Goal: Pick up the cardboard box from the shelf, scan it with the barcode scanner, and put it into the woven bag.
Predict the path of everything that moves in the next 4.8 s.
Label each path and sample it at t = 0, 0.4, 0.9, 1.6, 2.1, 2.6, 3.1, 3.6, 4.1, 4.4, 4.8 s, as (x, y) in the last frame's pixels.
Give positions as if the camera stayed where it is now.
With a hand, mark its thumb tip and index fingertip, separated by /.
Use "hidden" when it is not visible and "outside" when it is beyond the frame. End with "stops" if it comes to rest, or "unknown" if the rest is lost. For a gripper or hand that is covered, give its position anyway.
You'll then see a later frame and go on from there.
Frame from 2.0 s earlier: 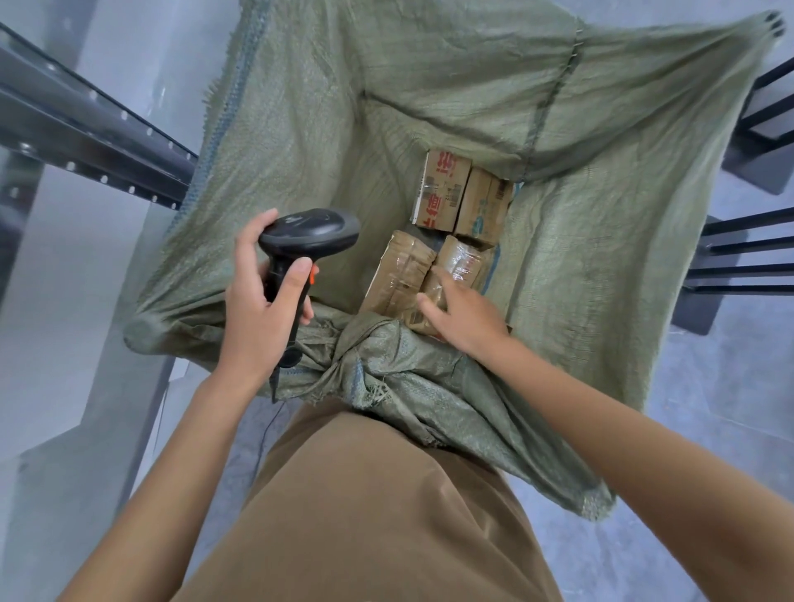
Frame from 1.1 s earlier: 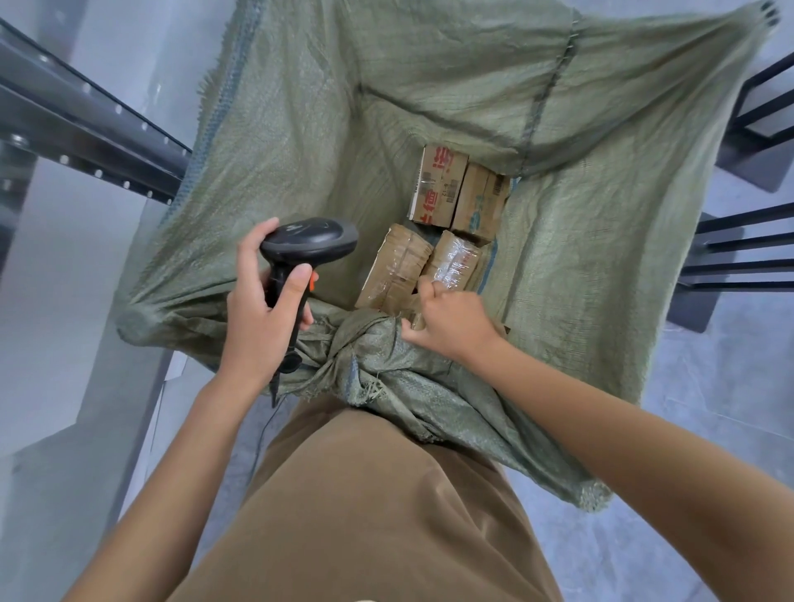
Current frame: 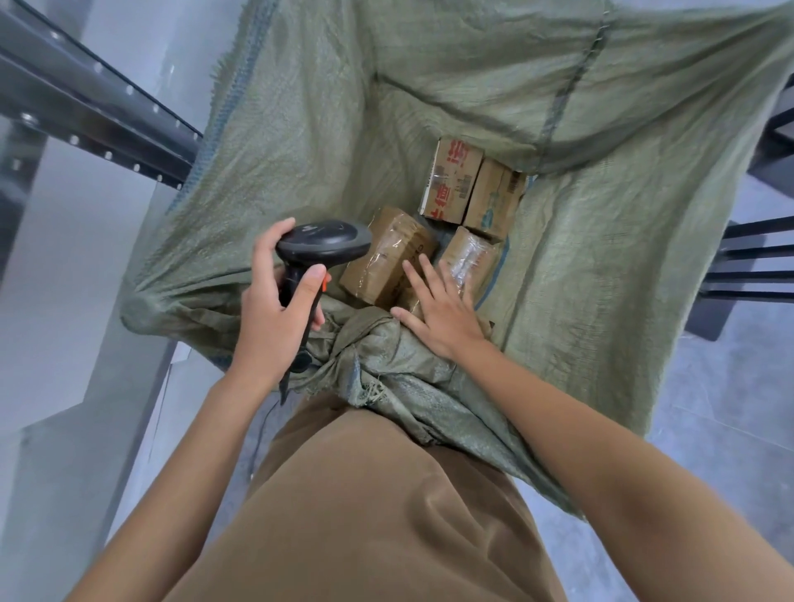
black barcode scanner: (315, 257) (320, 266) (292, 282) outside outside outside outside outside outside outside outside
left hand: (316, 266)/(298, 222) (322, 273)/(302, 227) (299, 294)/(270, 248) outside outside outside outside outside outside outside outside
right hand: (394, 306)/(407, 261) (395, 287)/(405, 250) (409, 266)/(427, 227) outside outside outside outside outside outside outside outside

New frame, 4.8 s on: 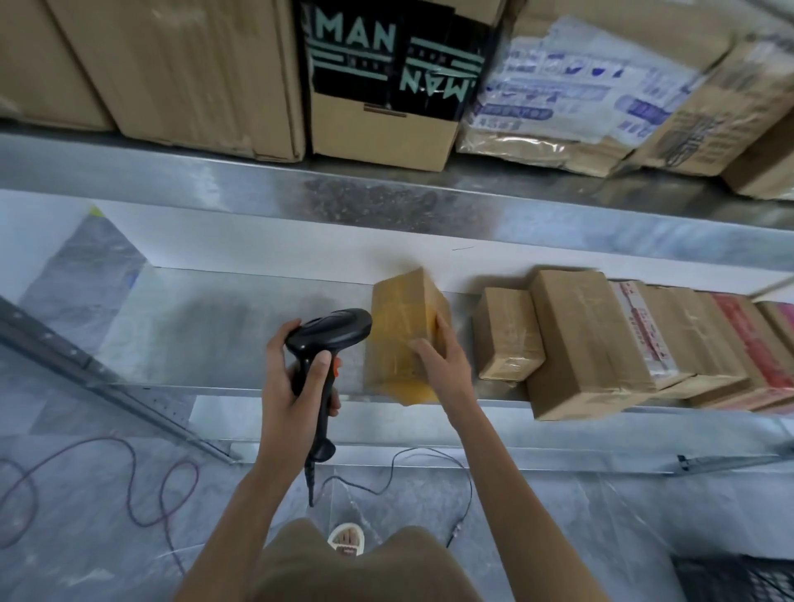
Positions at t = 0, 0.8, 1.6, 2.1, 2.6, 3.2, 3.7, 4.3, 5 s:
black barcode scanner: (323, 344) (315, 354) (324, 346) (364, 329) outside outside outside outside outside
cardboard box with yellow tape: (407, 335) (421, 322) (436, 330) (490, 342) outside outside outside outside outside
left hand: (321, 353)/(305, 322) (317, 367)/(298, 330) (323, 365)/(300, 319) (356, 351)/(339, 306) (776, 420)/outside outside outside outside outside
right hand: (410, 334)/(437, 313) (415, 341)/(447, 298) (428, 359)/(473, 317) (493, 369)/(547, 331) outside outside outside outside outside

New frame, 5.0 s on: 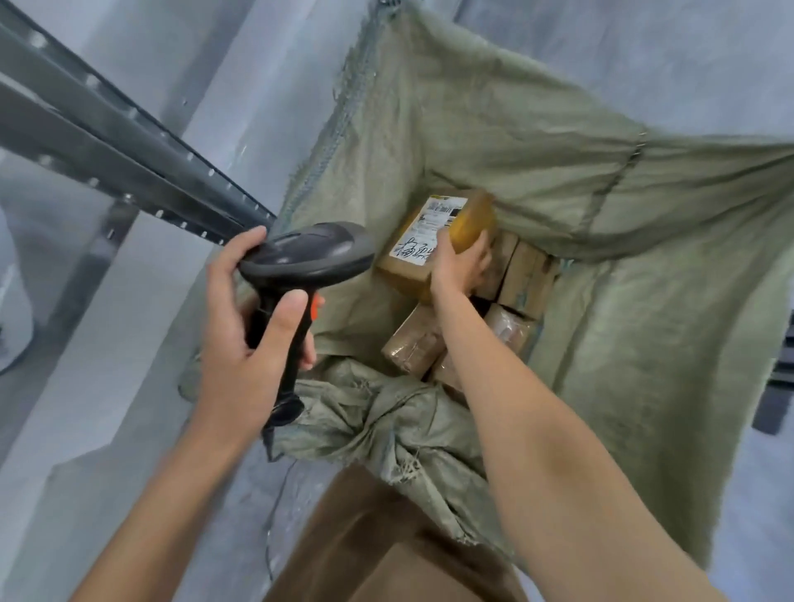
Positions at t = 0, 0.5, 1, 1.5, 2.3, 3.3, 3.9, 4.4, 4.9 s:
black barcode scanner: (299, 271) (326, 256) (321, 269) (195, 353) outside outside outside outside outside
left hand: (292, 291)/(266, 238) (325, 271)/(301, 225) (319, 283)/(295, 239) (204, 374)/(158, 323) outside unknown
right hand: (443, 227)/(485, 230) (437, 222)/(485, 227) (430, 223)/(483, 220) (403, 257)/(447, 223) outside outside outside outside outside

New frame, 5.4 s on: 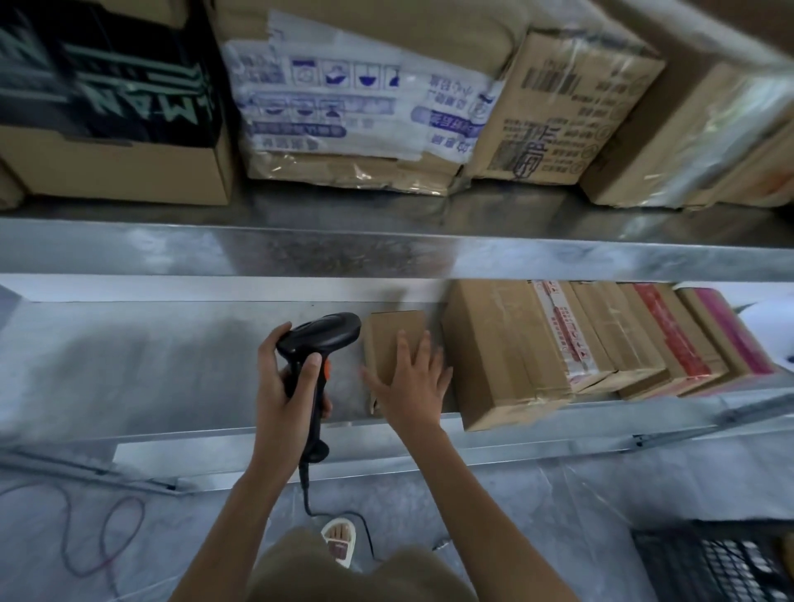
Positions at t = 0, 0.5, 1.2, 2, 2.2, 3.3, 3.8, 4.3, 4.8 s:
black barcode scanner: (313, 346) (294, 345) (271, 355) (281, 354) (274, 350) (288, 351) (287, 357) (349, 332) (688, 407)
small cardboard box with white label: (397, 354) (386, 353) (393, 326) (392, 328) (371, 336) (411, 331) (413, 334) (478, 333) (789, 441)
left hand: (317, 352)/(297, 324) (295, 354)/(278, 323) (269, 373)/(253, 332) (280, 367)/(261, 330) (273, 370)/(255, 326) (287, 369)/(272, 325) (287, 375)/(268, 329) (345, 354)/(331, 306) (667, 422)/(697, 379)
right hand: (364, 366)/(405, 328) (388, 350)/(415, 321) (372, 351)/(421, 304) (385, 339)/(432, 307) (367, 344)/(396, 314) (380, 363)/(444, 317) (382, 368)/(443, 321) (449, 355)/(517, 309) (742, 469)/outside

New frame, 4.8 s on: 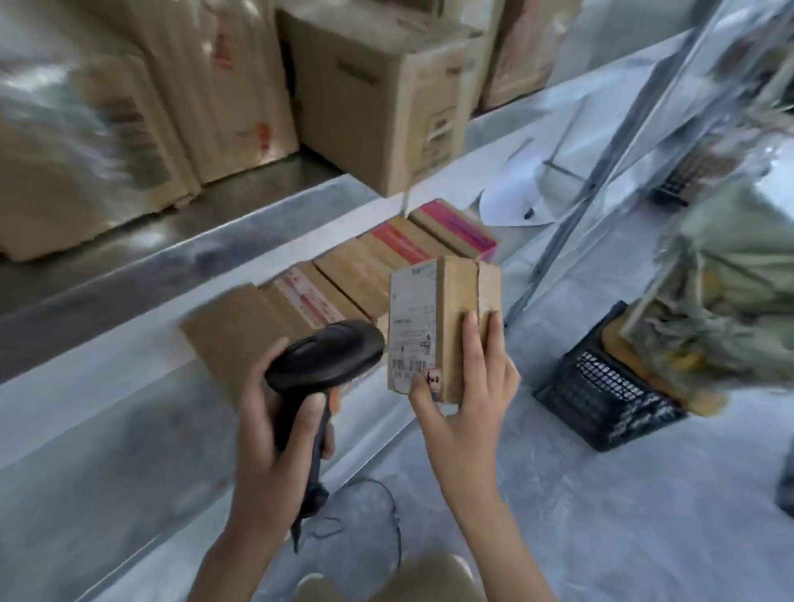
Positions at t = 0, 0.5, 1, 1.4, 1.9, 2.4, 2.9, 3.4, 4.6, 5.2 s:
black barcode scanner: (318, 370) (617, 316) (712, 247) (732, 201) (745, 184) (737, 191) (739, 198) (736, 201) (693, 218) (766, 477)
small cardboard box with white label: (442, 328) (737, 361) (780, 313) (779, 286) (738, 267) (708, 284) (706, 285) (687, 293) hidden hidden
left hand: (319, 389)/(298, 347) (625, 333)/(596, 293) (716, 255)/(703, 230) (733, 206)/(722, 188) (738, 190)/(746, 171) (734, 195)/(735, 179) (736, 201)/(738, 186) (734, 204)/(733, 189) (696, 225)/(684, 207) (784, 480)/(750, 485)
right hand: (420, 374)/(469, 311) (715, 384)/(762, 354) (749, 327)/outside (752, 297)/outside (732, 268)/(754, 268) (711, 267)/(706, 283) (704, 274)/(700, 281) (687, 275)/(702, 286) (712, 249)/(709, 243) (672, 402)/(604, 371)

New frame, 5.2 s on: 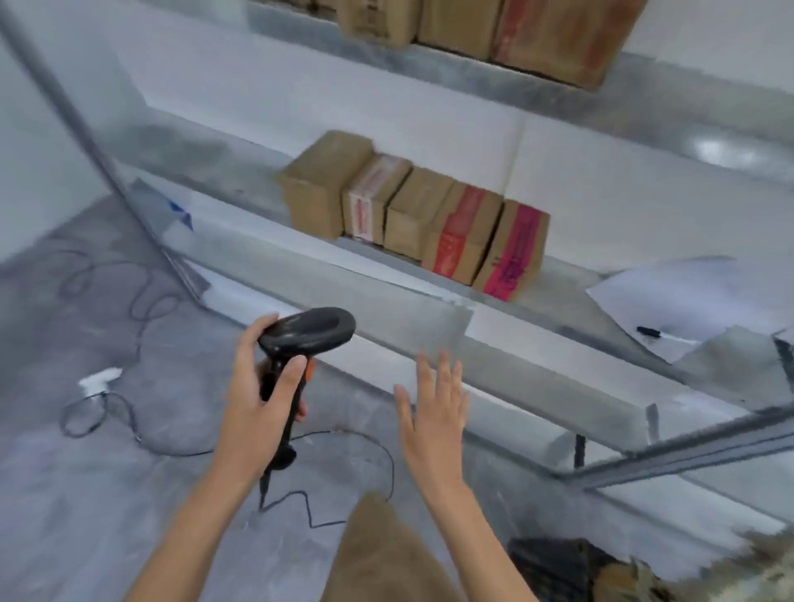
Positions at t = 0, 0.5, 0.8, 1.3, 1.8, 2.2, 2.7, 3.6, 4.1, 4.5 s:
black barcode scanner: (299, 344) (162, 201) (174, 130) (227, 98) (208, 118) (187, 115) (176, 120) (186, 118) (165, 88) (156, 77)
large plain cardboard box: (324, 181) (324, 181) (324, 181) (329, 173) (284, 167) (277, 176) (277, 167) (292, 171) (265, 145) (256, 142)
left hand: (301, 360)/(283, 318) (170, 205)/(142, 180) (175, 135)/(158, 112) (224, 103)/(225, 82) (204, 122)/(208, 107) (183, 116)/(188, 108) (174, 122)/(175, 111) (181, 118)/(185, 110) (158, 90)/(162, 75) (148, 79)/(158, 67)
right hand: (401, 386)/(420, 350) (262, 243)/(285, 211) (269, 184)/(298, 151) (283, 167)/(331, 156) (255, 150)/(299, 156) (266, 169)/(295, 169) (229, 148)/(284, 150) (259, 146)/(295, 138) (237, 128)/(278, 119) (220, 133)/(261, 120)

